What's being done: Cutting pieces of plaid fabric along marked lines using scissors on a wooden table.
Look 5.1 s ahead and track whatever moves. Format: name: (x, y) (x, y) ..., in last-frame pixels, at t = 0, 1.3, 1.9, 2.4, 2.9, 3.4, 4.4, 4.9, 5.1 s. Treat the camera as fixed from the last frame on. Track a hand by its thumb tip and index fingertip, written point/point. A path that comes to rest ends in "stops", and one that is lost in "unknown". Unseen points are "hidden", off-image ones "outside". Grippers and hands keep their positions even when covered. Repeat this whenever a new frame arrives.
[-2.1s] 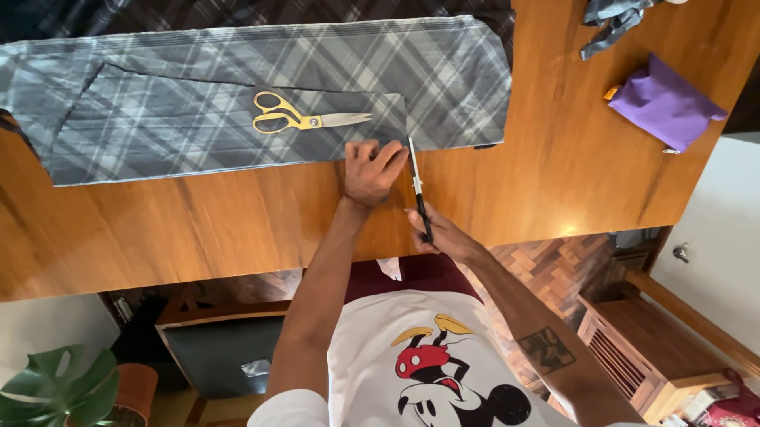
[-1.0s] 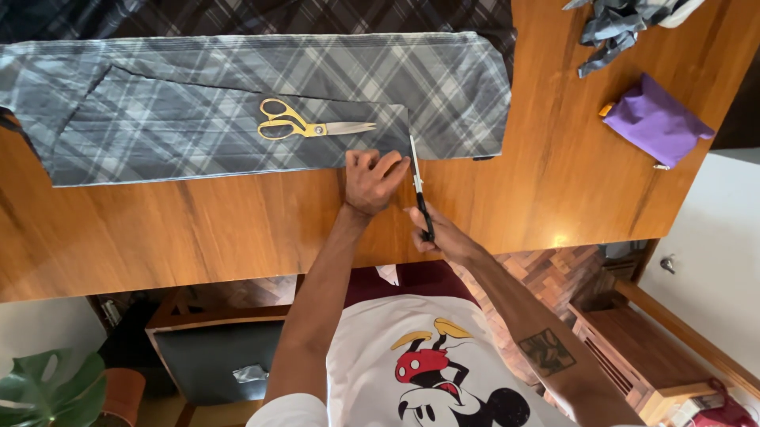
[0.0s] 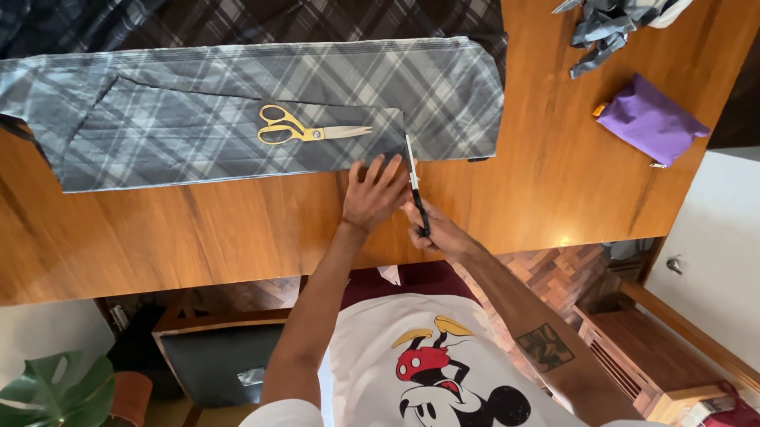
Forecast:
black-handled scissors: (414, 185) (415, 172) (415, 162) (415, 150) (413, 142) (452, 195) (503, 124) (512, 83) (515, 77)
left hand: (410, 186)/(406, 173) (406, 184)/(405, 165) (410, 187)/(406, 162) (412, 190)/(406, 163) (410, 188)/(404, 171) (395, 174)/(391, 160) (444, 142)/(436, 131) (484, 104)/(459, 87) (488, 101)/(464, 82)
right hand: (410, 203)/(413, 218) (407, 191)/(407, 202) (410, 181)/(404, 192) (408, 171)/(400, 175) (412, 158)/(404, 174) (453, 210)/(432, 225) (507, 148)/(510, 160) (523, 97)/(546, 104) (528, 92)/(548, 102)

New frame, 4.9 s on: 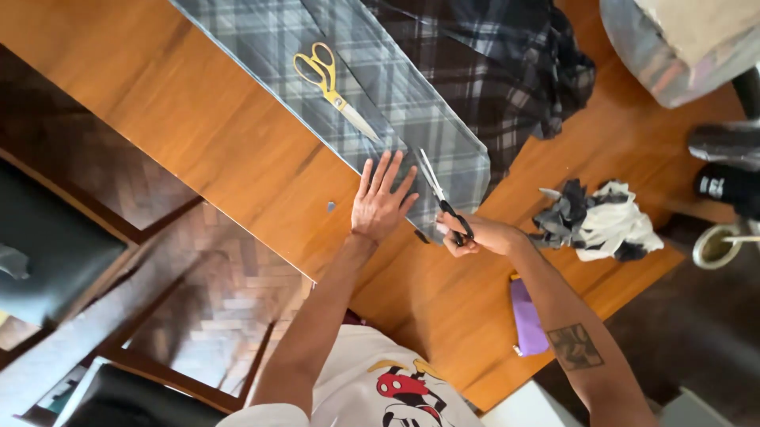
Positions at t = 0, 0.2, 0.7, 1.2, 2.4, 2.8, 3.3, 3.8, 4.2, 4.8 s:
black-handled scissors: (442, 198) (447, 197) (448, 188) (446, 184) (448, 182) (450, 180) (445, 174) (442, 167) (440, 163) (436, 159)
right hand: (440, 212)/(446, 231) (445, 213)/(448, 231) (450, 212)/(458, 221) (447, 213)/(449, 213) (446, 211)/(447, 210) (448, 210)/(452, 210) (444, 203)/(452, 206) (440, 195)/(448, 199) (438, 190)/(443, 192) (435, 182)/(434, 185)

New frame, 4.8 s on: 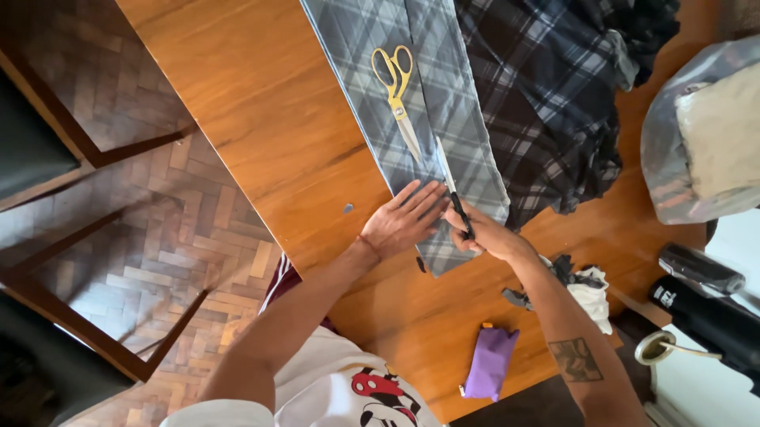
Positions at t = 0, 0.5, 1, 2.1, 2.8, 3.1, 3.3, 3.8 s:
black-handled scissors: (452, 189) (445, 194) (443, 185) (433, 155) (433, 134) (432, 127) (433, 126) (435, 112)
left hand: (433, 224)/(444, 198) (426, 240)/(438, 193) (422, 230)/(437, 191) (424, 227)/(438, 188) (428, 223)/(438, 185) (428, 222)/(439, 184) (429, 221)/(443, 182) (429, 225)/(453, 183)
right hand: (449, 211)/(441, 211) (443, 217)/(445, 222) (438, 211)/(437, 210) (431, 178)/(426, 186) (429, 159)/(432, 169) (428, 150)/(430, 164) (427, 151)/(432, 163) (427, 136)/(431, 150)

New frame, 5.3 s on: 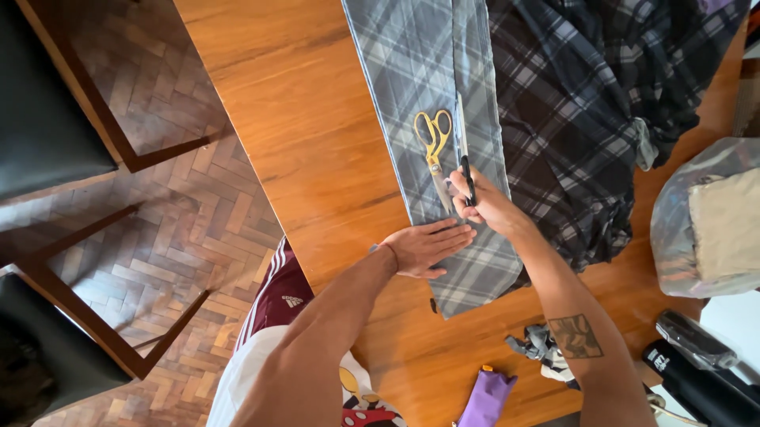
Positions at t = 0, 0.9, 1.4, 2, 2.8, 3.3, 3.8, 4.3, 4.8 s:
black-handled scissors: (463, 152) (461, 129) (461, 119) (458, 98) (463, 82) (463, 69) (455, 59) (459, 45) (459, 32)
right hand: (455, 171)/(454, 186) (457, 147)/(451, 169) (455, 138)/(454, 156) (452, 115)/(445, 137) (456, 102)/(450, 127) (459, 86)/(452, 118) (448, 76)/(434, 100) (455, 61)/(436, 94) (456, 46)/(425, 80)

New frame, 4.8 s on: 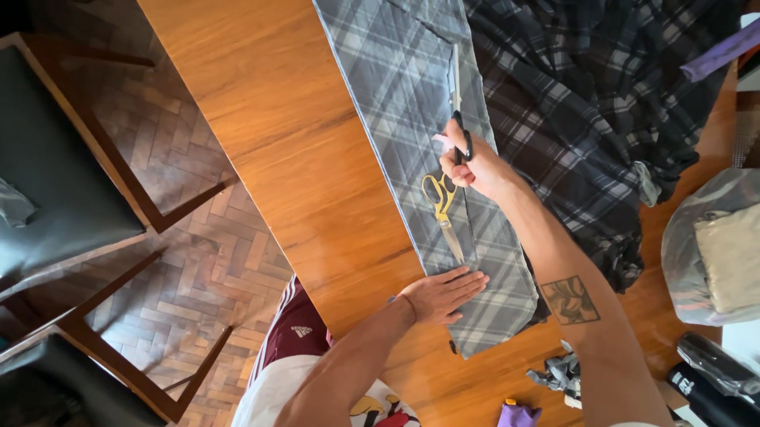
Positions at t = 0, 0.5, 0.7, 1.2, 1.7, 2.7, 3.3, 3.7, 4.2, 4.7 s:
black-handled scissors: (457, 107) (465, 100) (463, 93) (473, 88) (470, 128) (346, 417) (144, 343) (159, 176) outside outside
left hand: (458, 316)/(484, 282) (459, 317)/(485, 283) (459, 317)/(485, 283) (456, 317)/(484, 285) (458, 321)/(484, 289) (270, 344)/(273, 332) outside outside outside outside
right hand: (456, 122)/(431, 146) (462, 113)/(447, 141) (462, 104)/(437, 131) (471, 103)/(459, 139) (479, 143)/(455, 171) (321, 411)/(308, 417) (106, 325)/(97, 333) (118, 169)/(104, 174) outside outside

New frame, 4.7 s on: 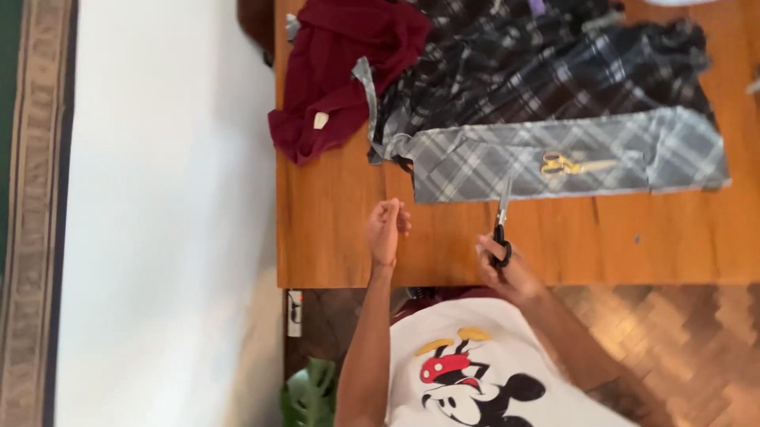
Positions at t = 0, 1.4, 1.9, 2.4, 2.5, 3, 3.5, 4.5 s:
black-handled scissors: (501, 221) (392, 184) (392, 178) (392, 178) (391, 176) (392, 171) (394, 168) (401, 160)
left hand: (393, 203)/(402, 208) (391, 163)/(390, 171) (388, 159)/(389, 164) (387, 157)/(388, 161) (387, 158)/(388, 161) (388, 159)/(388, 163) (389, 161)/(388, 165) (391, 165)/(391, 169)
right hand: (485, 238)/(487, 252) (389, 187)/(388, 214) (383, 185)/(387, 199) (383, 185)/(387, 200) (382, 184)/(386, 199) (382, 177)/(384, 192) (383, 173)/(386, 190) (391, 164)/(387, 180)

